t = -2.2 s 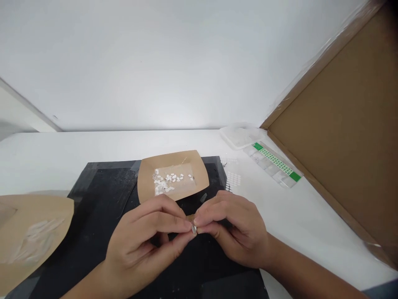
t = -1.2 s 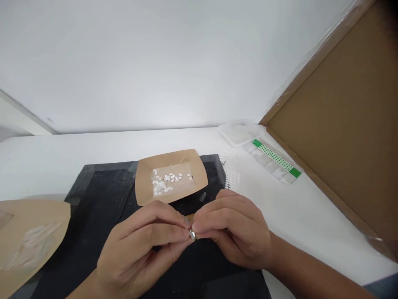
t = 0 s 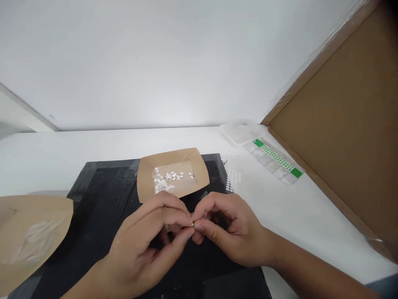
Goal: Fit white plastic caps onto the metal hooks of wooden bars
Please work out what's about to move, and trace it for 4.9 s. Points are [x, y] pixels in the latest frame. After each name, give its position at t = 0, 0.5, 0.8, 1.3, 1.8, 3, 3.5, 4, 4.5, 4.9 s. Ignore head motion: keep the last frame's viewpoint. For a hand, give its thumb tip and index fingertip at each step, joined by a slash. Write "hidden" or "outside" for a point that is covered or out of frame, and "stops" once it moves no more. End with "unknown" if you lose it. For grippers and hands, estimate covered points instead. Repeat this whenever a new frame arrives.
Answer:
small metal hook piece with white cap: [193, 223] [194, 227] [192, 226] [193, 225] [191, 228] [188, 222] [189, 222] [186, 222] stops
left hand: [181, 227]/[194, 227] [180, 228]/[193, 231] [179, 227]/[191, 232] [184, 227]/[192, 225] [182, 225]/[192, 229] [183, 220]/[183, 231] [183, 220]/[183, 231] [180, 219]/[184, 227] [181, 220]/[183, 229] [184, 221]/[187, 226]
right hand: [194, 226]/[194, 226] [195, 220]/[193, 227] [192, 226]/[193, 229] [198, 221]/[195, 225] [197, 221]/[194, 225] [195, 217]/[190, 221] [194, 219]/[191, 222] [194, 220]/[191, 224] [191, 223]/[191, 226] [189, 223]/[193, 226]

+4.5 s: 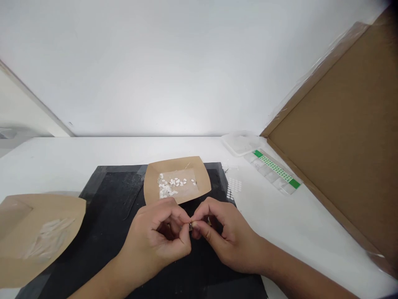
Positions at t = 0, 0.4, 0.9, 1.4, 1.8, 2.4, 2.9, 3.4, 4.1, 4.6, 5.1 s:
small metal hook piece with white cap: [190, 224] [192, 225] [195, 223] [195, 217] [201, 202] [197, 221] [199, 222] [198, 223] [198, 223] hidden hidden
small metal hook piece with white cap: hidden hidden hidden hidden [208, 220] [208, 220] [208, 220] [208, 220] [208, 214] [206, 245] [209, 259]
left hand: [186, 221]/[188, 230] [188, 223]/[191, 227] [188, 225]/[196, 223] [186, 218]/[195, 220] [183, 217]/[193, 213] [184, 219]/[191, 221] [181, 215]/[187, 217] [181, 213]/[188, 216] [185, 219]/[196, 221] [197, 236]/[209, 239] [205, 251]/[214, 262]
right hand: [194, 225]/[194, 228] [193, 224]/[196, 228] [196, 223]/[199, 225] [197, 217]/[190, 217] [206, 204]/[201, 205] [202, 220]/[195, 223] [203, 225]/[195, 225] [209, 225]/[208, 218] [205, 216]/[207, 219] [200, 263]/[207, 244] [205, 282]/[209, 259]

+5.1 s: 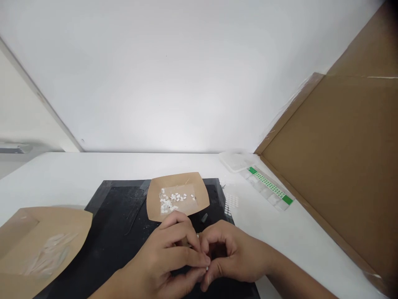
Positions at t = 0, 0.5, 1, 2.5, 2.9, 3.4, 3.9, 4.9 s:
small metal hook piece with white cap: [207, 267] [202, 266] [200, 256] [195, 234] [195, 232] [194, 232] [194, 232] [191, 239]
left hand: [204, 260]/[212, 268] [196, 266]/[201, 270] [189, 250]/[195, 255] [189, 231]/[197, 233] [188, 234]/[196, 238] [188, 233]/[196, 235] [186, 235]/[191, 244] [186, 239]/[183, 249]
right hand: [204, 291]/[207, 271] [199, 292]/[203, 265] [201, 259]/[204, 256] [200, 237]/[198, 237] [197, 237]/[196, 241] [196, 237]/[198, 242] [193, 240]/[197, 245] [190, 244]/[195, 249]

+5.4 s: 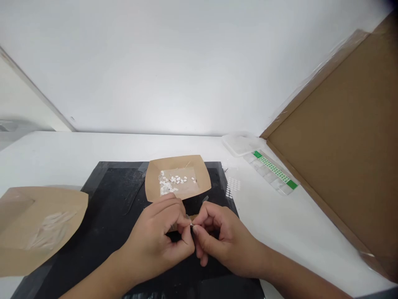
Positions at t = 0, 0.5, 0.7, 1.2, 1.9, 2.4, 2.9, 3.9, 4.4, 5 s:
small metal hook piece with white cap: [192, 226] [192, 229] [193, 228] [194, 230] [196, 232] [195, 225] [196, 221] [208, 214] stops
left hand: [188, 222]/[184, 235] [187, 227]/[183, 239] [189, 226]/[185, 237] [188, 231]/[194, 232] [196, 225]/[191, 235] [197, 215]/[190, 227] [191, 203]/[186, 215] [170, 184]/[178, 177] [195, 229]/[195, 203] [189, 227]/[192, 214]
right hand: [190, 229]/[196, 234] [191, 231]/[196, 235] [192, 232]/[199, 233] [196, 231]/[200, 232] [195, 240]/[199, 234] [194, 232]/[194, 227] [193, 227]/[192, 221] [204, 218]/[207, 216] [203, 224]/[206, 217] [206, 223]/[205, 215]

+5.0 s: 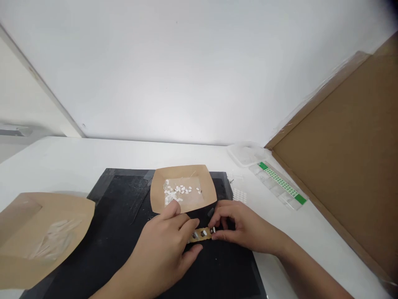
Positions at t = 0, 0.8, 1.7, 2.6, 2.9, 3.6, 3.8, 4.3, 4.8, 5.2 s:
small metal hook piece with white cap: [204, 233] [204, 233] [205, 233] [215, 240] [212, 244] [211, 248] [210, 248] [210, 244] [208, 235] [207, 235]
left hand: [195, 242]/[198, 228] [191, 237]/[195, 229] [190, 237]/[195, 230] [203, 248]/[217, 241] [203, 240]/[215, 248] [202, 242]/[211, 256] [201, 242]/[209, 258] [197, 238]/[209, 250] [201, 230]/[213, 239] [200, 228]/[212, 235]
right hand: [212, 239]/[211, 230] [211, 236]/[214, 234] [203, 235]/[206, 235] [212, 238]/[206, 242] [208, 247]/[204, 246] [208, 244]/[208, 252] [208, 249]/[209, 254] [211, 244]/[210, 246] [210, 236]/[210, 240] [208, 238]/[209, 244]

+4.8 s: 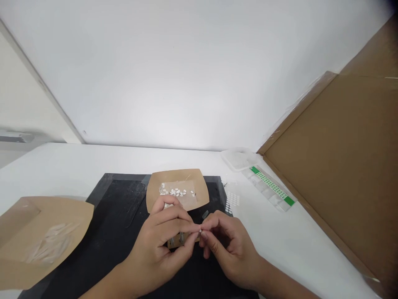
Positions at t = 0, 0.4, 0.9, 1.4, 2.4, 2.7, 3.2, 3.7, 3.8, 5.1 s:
small metal hook piece with white cap: [200, 232] [199, 233] [198, 234] [198, 233] [198, 232] [198, 232] [198, 230] [198, 238] [197, 236] [234, 191]
left hand: [194, 227]/[203, 233] [193, 225]/[203, 231] [194, 223]/[200, 238] [194, 227]/[200, 246] [195, 228]/[199, 237] [195, 226]/[200, 236] [193, 228]/[195, 239] [195, 233]/[199, 243] [194, 230]/[199, 238] [184, 221]/[196, 218]
right hand: [202, 232]/[202, 237] [200, 235]/[201, 241] [198, 238]/[201, 243] [196, 239]/[202, 240] [196, 239]/[202, 239] [197, 238]/[202, 237] [197, 235]/[200, 238] [200, 242]/[196, 241] [202, 239]/[197, 236] [234, 189]/[239, 190]

